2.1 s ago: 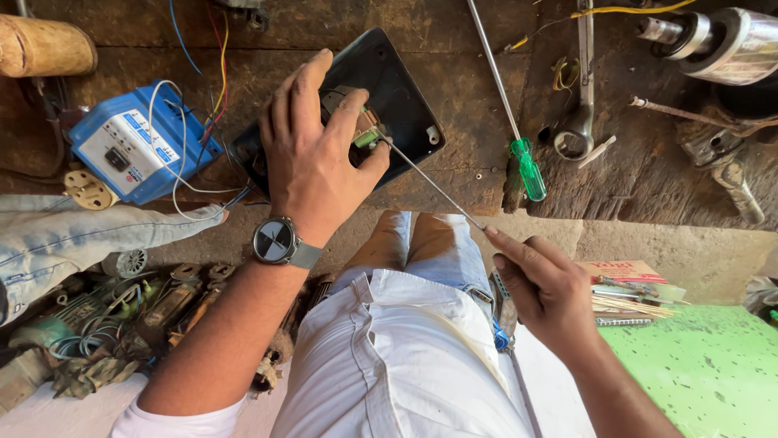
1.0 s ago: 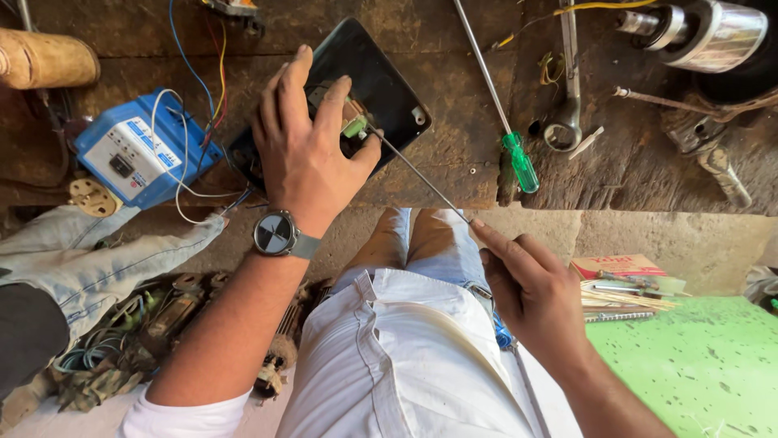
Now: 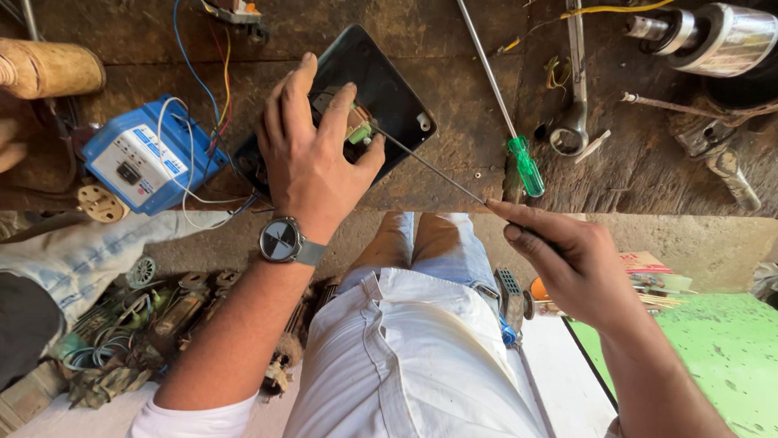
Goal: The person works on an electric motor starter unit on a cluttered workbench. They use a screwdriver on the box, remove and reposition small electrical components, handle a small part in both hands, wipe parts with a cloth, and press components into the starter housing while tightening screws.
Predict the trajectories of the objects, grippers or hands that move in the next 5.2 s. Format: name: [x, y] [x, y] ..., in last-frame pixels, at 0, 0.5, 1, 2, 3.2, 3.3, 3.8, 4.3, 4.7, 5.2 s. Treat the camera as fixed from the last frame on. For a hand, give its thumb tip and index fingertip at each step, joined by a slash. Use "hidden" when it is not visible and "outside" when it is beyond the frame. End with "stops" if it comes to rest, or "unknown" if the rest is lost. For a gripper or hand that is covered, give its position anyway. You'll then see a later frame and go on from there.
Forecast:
small green-handled screwdriver: [472, 196] [473, 228] [455, 214] [439, 226] [427, 222] [425, 221] [426, 208] [432, 196] [433, 199] [442, 185]
black starter housing: [344, 116] [365, 151] [336, 139] [331, 137] [318, 128] [317, 129] [314, 111] [332, 100] [338, 100] [336, 92]
left hand: [373, 139]/[351, 90] [392, 172]/[375, 128] [363, 163]/[342, 118] [359, 160]/[338, 118] [346, 154]/[326, 107] [344, 154]/[324, 107] [343, 131]/[321, 83] [359, 121]/[341, 74] [364, 125]/[346, 76] [364, 115]/[347, 66]
right hand: [515, 237]/[501, 207] [515, 262]/[491, 243] [497, 270]/[486, 237] [463, 286]/[456, 249] [449, 278]/[434, 242] [447, 278]/[434, 242] [445, 268]/[435, 229] [454, 254]/[446, 216] [457, 256]/[449, 217] [470, 239]/[462, 203]

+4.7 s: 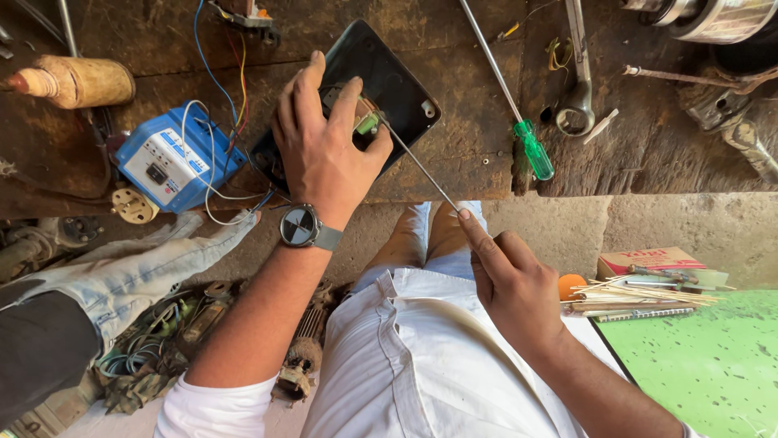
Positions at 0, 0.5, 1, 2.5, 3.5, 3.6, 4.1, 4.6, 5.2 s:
small green-handled screwdriver: [449, 200] [458, 186] [467, 185] [450, 141] stops
black starter housing: [353, 108] [350, 100] [363, 100] [389, 104] [383, 111] [383, 110] [380, 110] stops
green square coil: [366, 119] [366, 119] [366, 119] [402, 103] [392, 111] [390, 112] [388, 110] stops
left hand: [377, 130]/[358, 85] [377, 121]/[359, 75] [391, 120]/[372, 75] [420, 146]/[360, 62] [407, 145]/[359, 78] [406, 144]/[358, 77] [403, 143]/[356, 77] stops
right hand: [474, 253]/[464, 214] [486, 236]/[476, 200] [498, 234]/[489, 199] [395, 121]/[380, 76] [390, 123]/[381, 89] [390, 123]/[375, 88] [386, 122]/[374, 91] stops

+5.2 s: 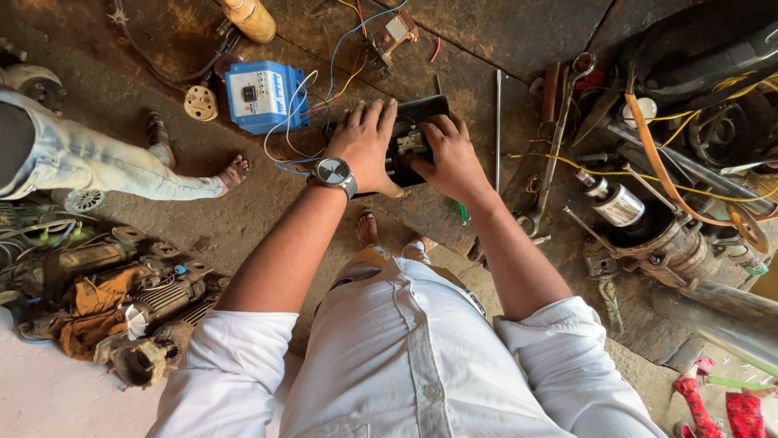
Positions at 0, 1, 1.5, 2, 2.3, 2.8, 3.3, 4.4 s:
black starter housing: [395, 145] [397, 140] [397, 139] [396, 136] [395, 131] [397, 125] [407, 120] [395, 87]
green square coil: [417, 141] [418, 135] [421, 135] [421, 134] [424, 127] [430, 122] [507, 99] [415, 8]
left hand: [398, 197]/[392, 93] [399, 192]/[394, 89] [400, 191]/[396, 89] [400, 189]/[394, 86] [400, 185]/[394, 83] [398, 179]/[394, 79] [402, 173]/[397, 73] [250, 89]/[250, 78]
right hand: [404, 158]/[410, 113] [408, 152]/[412, 104] [409, 153]/[416, 103] [409, 148]/[419, 106] [410, 144]/[420, 98] [420, 141]/[435, 97] [497, 108]/[506, 82] [552, 241]/[555, 228]

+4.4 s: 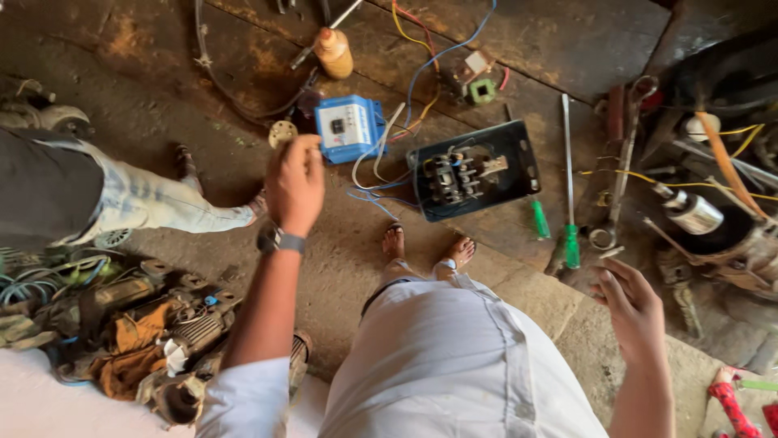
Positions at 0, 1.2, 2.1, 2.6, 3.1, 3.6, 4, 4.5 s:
gray and red square coil: hidden [474, 180] [585, 211] [590, 209] [609, 203] [595, 206] [582, 224] [564, 231]
left hand: [316, 151]/[315, 140] [465, 178]/[463, 174] [565, 193]/[584, 203] [570, 230]/[571, 207] [582, 226]/[589, 205] [572, 214]/[585, 184] [562, 230]/[577, 199] [535, 232]/[552, 205]
right hand: [606, 275]/[605, 261] [565, 258]/[588, 218] [563, 233]/[601, 183] [590, 235]/[574, 183] [626, 224]/[592, 180] [599, 226]/[593, 178] [576, 243]/[586, 198] [563, 243]/[568, 208]

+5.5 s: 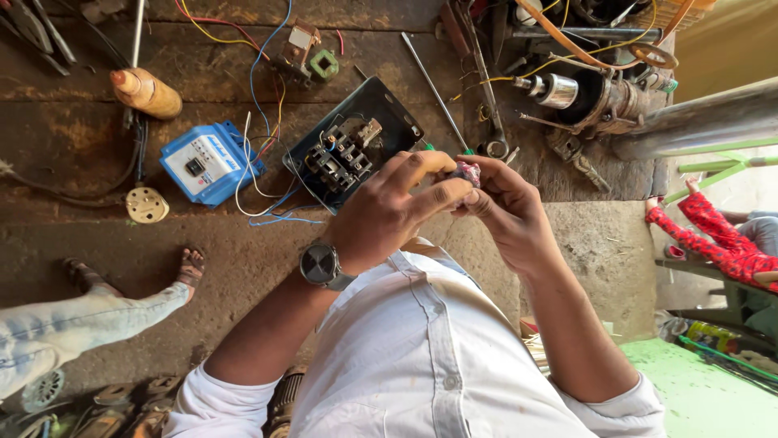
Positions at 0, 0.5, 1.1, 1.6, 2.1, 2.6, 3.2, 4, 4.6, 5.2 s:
gray and red square coil: [466, 176] [451, 196] [458, 185] [460, 196] [462, 200] [462, 202] [453, 205] [449, 203] [473, 183] [466, 173]
left hand: [441, 204]/[464, 182] [425, 208]/[435, 200] [428, 208]/[451, 180] [443, 210]/[449, 192] [447, 203]/[442, 190] [451, 200]/[434, 197] [444, 205]/[441, 197] [433, 199]/[438, 186] [465, 200]/[469, 159] [439, 203]/[474, 147]
right hand: [471, 195]/[462, 161] [451, 209]/[441, 177] [454, 207]/[461, 170] [451, 220]/[469, 181] [445, 215]/[459, 177] [450, 214]/[455, 178] [437, 230]/[451, 184] [453, 216]/[453, 191] [481, 202]/[484, 168] [474, 187]/[470, 168]

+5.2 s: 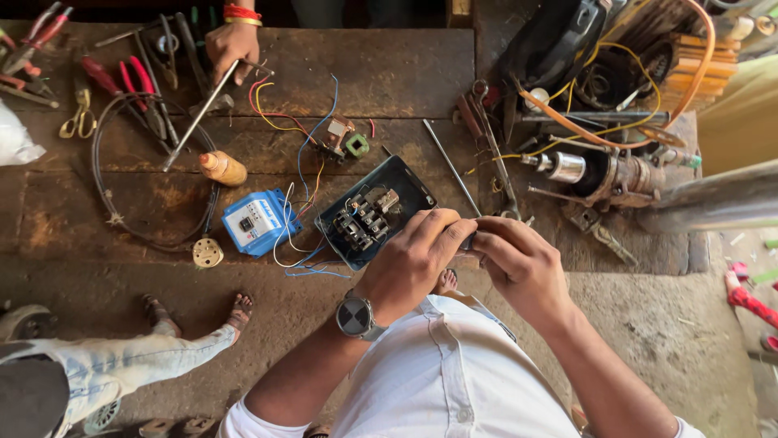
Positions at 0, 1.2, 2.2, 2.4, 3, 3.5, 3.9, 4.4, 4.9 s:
gray and red square coil: [469, 241] [460, 234] [485, 225] [467, 227] [422, 218] [441, 226] [433, 220] [457, 217] [444, 220]
left hand: [445, 267]/[471, 218] [459, 249]/[454, 220] [475, 236]/[469, 201] [448, 218]/[451, 205] [404, 225]/[406, 203] [433, 251]/[420, 224] [424, 239]/[410, 207] [448, 234]/[445, 198] [424, 228]/[413, 218]
right hand: [481, 253]/[473, 237] [504, 241]/[498, 211] [506, 220]/[512, 218] [486, 235]/[491, 235] [516, 213]/[513, 184] [459, 231]/[454, 220] [454, 234]/[444, 199] [473, 213]/[446, 194] [461, 225]/[446, 202]

